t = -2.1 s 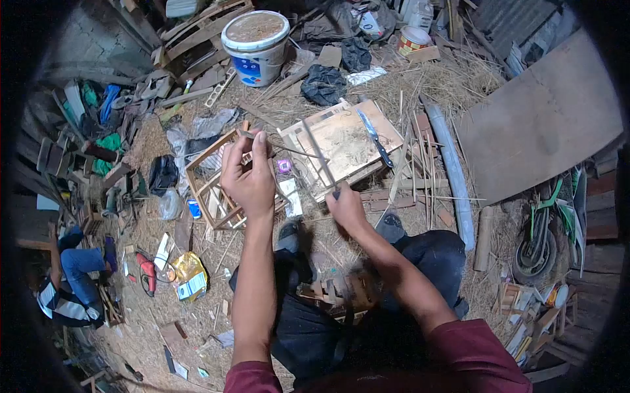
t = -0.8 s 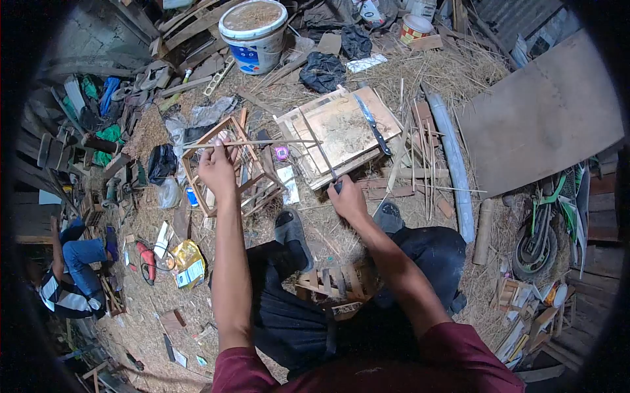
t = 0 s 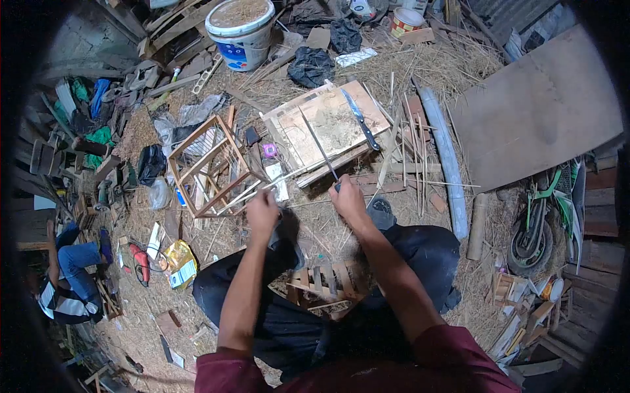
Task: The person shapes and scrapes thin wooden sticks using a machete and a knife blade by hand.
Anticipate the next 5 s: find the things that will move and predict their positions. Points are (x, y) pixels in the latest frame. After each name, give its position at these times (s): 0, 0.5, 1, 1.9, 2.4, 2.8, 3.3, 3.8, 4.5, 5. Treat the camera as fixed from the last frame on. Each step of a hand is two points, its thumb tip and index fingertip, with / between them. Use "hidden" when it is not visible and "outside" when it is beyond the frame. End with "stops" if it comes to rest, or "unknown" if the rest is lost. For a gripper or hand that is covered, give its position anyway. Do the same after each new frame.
black-handled machete: (327, 159) (337, 146) (325, 152) (379, 76) (385, 78) (359, 104) (348, 91) (339, 99) (309, 136) (292, 133)
thin wooden stick: (268, 193) (281, 189) (281, 185) (262, 130) (247, 115) (256, 110) (252, 140) (245, 134) (264, 127) (266, 123)
left hand: (270, 195)/(267, 195) (294, 177)/(293, 178) (293, 175)/(295, 183) (256, 133)/(251, 127) (198, 125)/(200, 114) (189, 117)/(193, 108) (207, 112)/(211, 110) (225, 114)/(223, 122) (273, 121)/(260, 129) (261, 109)/(253, 123)
right hand: (332, 187)/(342, 183) (335, 175)/(342, 176) (327, 180)/(335, 178) (354, 88)/(357, 98) (360, 86)/(361, 95) (347, 103)/(350, 122) (341, 105)/(354, 128) (332, 120)/(341, 138) (318, 172)/(321, 172) (305, 167)/(316, 164)

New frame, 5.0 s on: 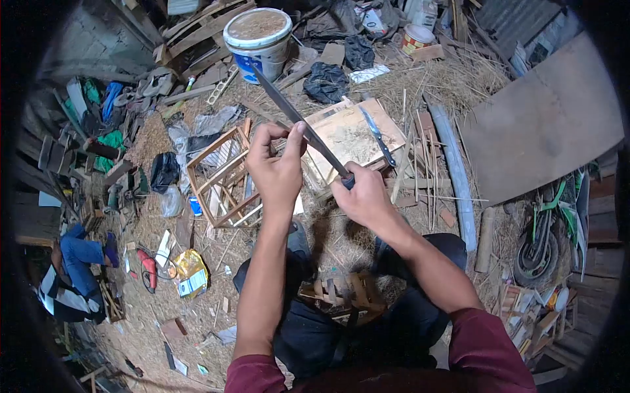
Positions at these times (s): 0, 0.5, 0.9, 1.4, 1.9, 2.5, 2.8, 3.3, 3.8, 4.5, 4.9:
black-handled machete: (323, 149) (326, 152) (333, 162) (339, 167) (342, 172) (344, 168) (340, 166) (343, 163) (345, 161) (324, 155) (341, 165)
thin wooden stick: (303, 139) (295, 133) (297, 135) (300, 137) (295, 136) (292, 135) (289, 135) (293, 132) (294, 133) (301, 137) (302, 138)
left hand: (300, 125)/(291, 138) (291, 122)/(281, 135) (288, 118)/(279, 132) (291, 121)/(281, 133) (284, 119)/(277, 133) (277, 117)/(270, 136) (276, 118)/(268, 133) (284, 117)/(275, 132) (282, 119)/(272, 131) (289, 126)/(279, 135) (292, 127)/(281, 136)
right hand: (336, 182)/(344, 179) (335, 182)/(344, 182) (341, 184)/(349, 183) (347, 190)/(354, 188) (347, 196)/(355, 197) (348, 192)/(355, 194) (346, 189)/(353, 192) (349, 187)/(358, 188) (350, 185)/(357, 186) (332, 184)/(340, 185) (343, 190)/(350, 188)

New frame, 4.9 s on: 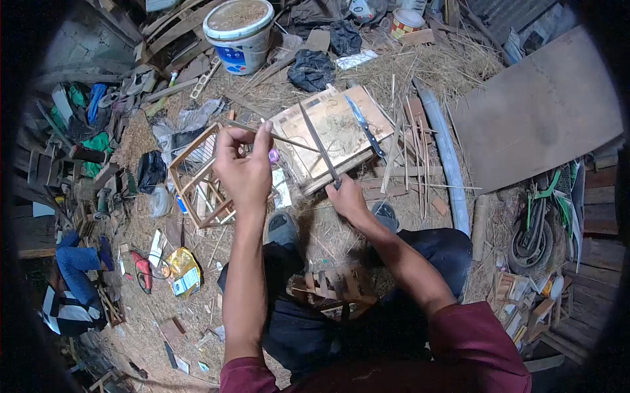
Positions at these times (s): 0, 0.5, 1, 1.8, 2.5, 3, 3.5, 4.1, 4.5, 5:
black-handled machete: (326, 158) (331, 162) (329, 162) (328, 165) (321, 164) (332, 161) (360, 86) (304, 96) (310, 96) (309, 99)
thin wooden stick: (277, 137) (281, 135) (277, 134) (277, 131) (276, 134) (284, 136) (272, 135) (312, 145) (318, 144) (319, 147)
left hand: (265, 125)/(254, 136) (271, 122)/(259, 134) (266, 124)/(256, 136) (266, 118)/(255, 129) (262, 123)/(252, 135) (271, 126)/(267, 129) (262, 127)/(261, 116) (312, 154)/(309, 142) (317, 154)/(313, 141) (314, 153)/(316, 141)
right hand: (328, 185)/(336, 182) (334, 189)/(342, 186) (329, 186)/(335, 185) (333, 194)/(341, 192) (327, 194)/(337, 191) (331, 185)/(340, 191) (346, 119)/(342, 122) (320, 165)/(318, 138) (326, 161)/(323, 131) (326, 164)/(324, 131)

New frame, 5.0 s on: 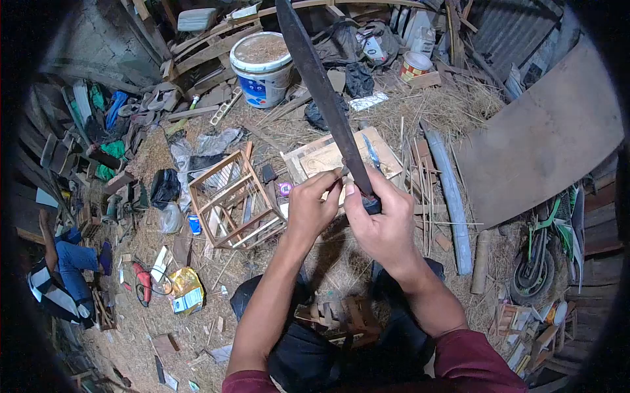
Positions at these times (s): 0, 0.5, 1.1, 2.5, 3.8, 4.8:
black-handled machete: (343, 136) (342, 137) (350, 135) (344, 147) (359, 143) (342, 145)
thin wooden stick: (345, 177) (347, 178) (352, 173) (309, 159) (284, 167) (335, 178)
left hand: (337, 184)/(339, 173) (343, 187)/(340, 178) (340, 185)/(344, 170) (303, 156)/(298, 143) (257, 148)/(254, 154) (330, 182)/(329, 172)
right hand: (354, 189)/(353, 163) (356, 193)/(356, 166) (360, 191)/(360, 164) (356, 184)/(352, 166) (347, 156)/(347, 155) (347, 196)/(346, 167)

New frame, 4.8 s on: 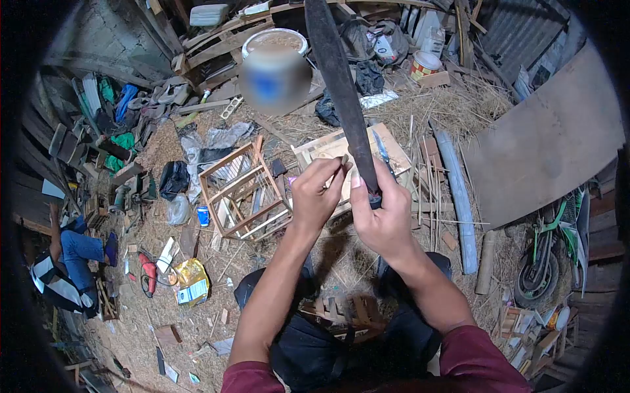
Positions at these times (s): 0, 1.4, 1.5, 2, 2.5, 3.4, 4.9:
black-handled machete: (355, 133) (325, 166) (325, 172) (343, 188) (332, 170) (330, 175) (341, 186)
thin wooden stick: (348, 165) (314, 166) (313, 167) (319, 165) (313, 159) (306, 159) (315, 153)
left hand: (342, 171)/(341, 161) (311, 160)/(304, 166) (309, 161)/(302, 167) (317, 158)/(307, 165) (310, 152)/(301, 155) (302, 152)/(295, 158) (312, 142)/(302, 151)
right hand: (359, 181)/(358, 153) (336, 195)/(335, 193) (335, 197)/(336, 196) (350, 213)/(353, 209) (336, 190)/(336, 187) (339, 196)/(341, 196) (348, 209)/(350, 207)

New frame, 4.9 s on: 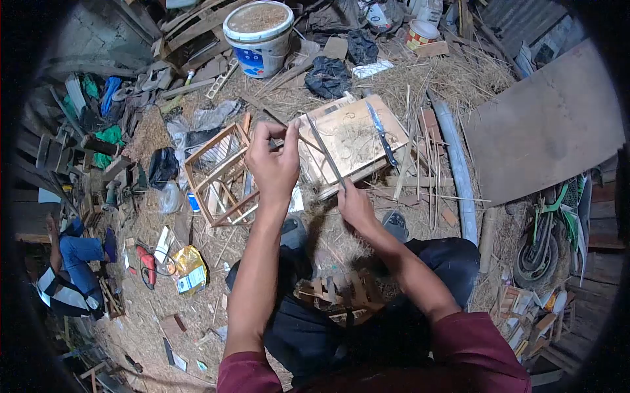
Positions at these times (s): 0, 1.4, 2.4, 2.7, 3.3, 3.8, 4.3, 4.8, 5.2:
black-handled machete: (333, 165) (394, 85) (327, 133) (318, 139) (330, 162) (325, 155) (307, 145) (310, 145) (331, 159)
thin wooden stick: (298, 136) (324, 112) (298, 127) (303, 129) (287, 127) (286, 127) (290, 132) (290, 132) (291, 125)
left hand: (294, 123)/(283, 134) (274, 138)/(278, 143) (292, 124)/(286, 118) (297, 129)/(290, 121) (282, 128)/(278, 124) (279, 124)/(275, 123) (284, 131)/(280, 129) (279, 127)/(276, 125) (289, 123)/(285, 118)
right hand: (341, 190)/(344, 187) (371, 95)/(373, 104) (333, 158)/(333, 166) (330, 169)/(331, 170) (338, 185)/(340, 185) (327, 174)/(330, 171) (318, 175)/(321, 165) (320, 172)/(321, 165) (334, 179)/(337, 176)

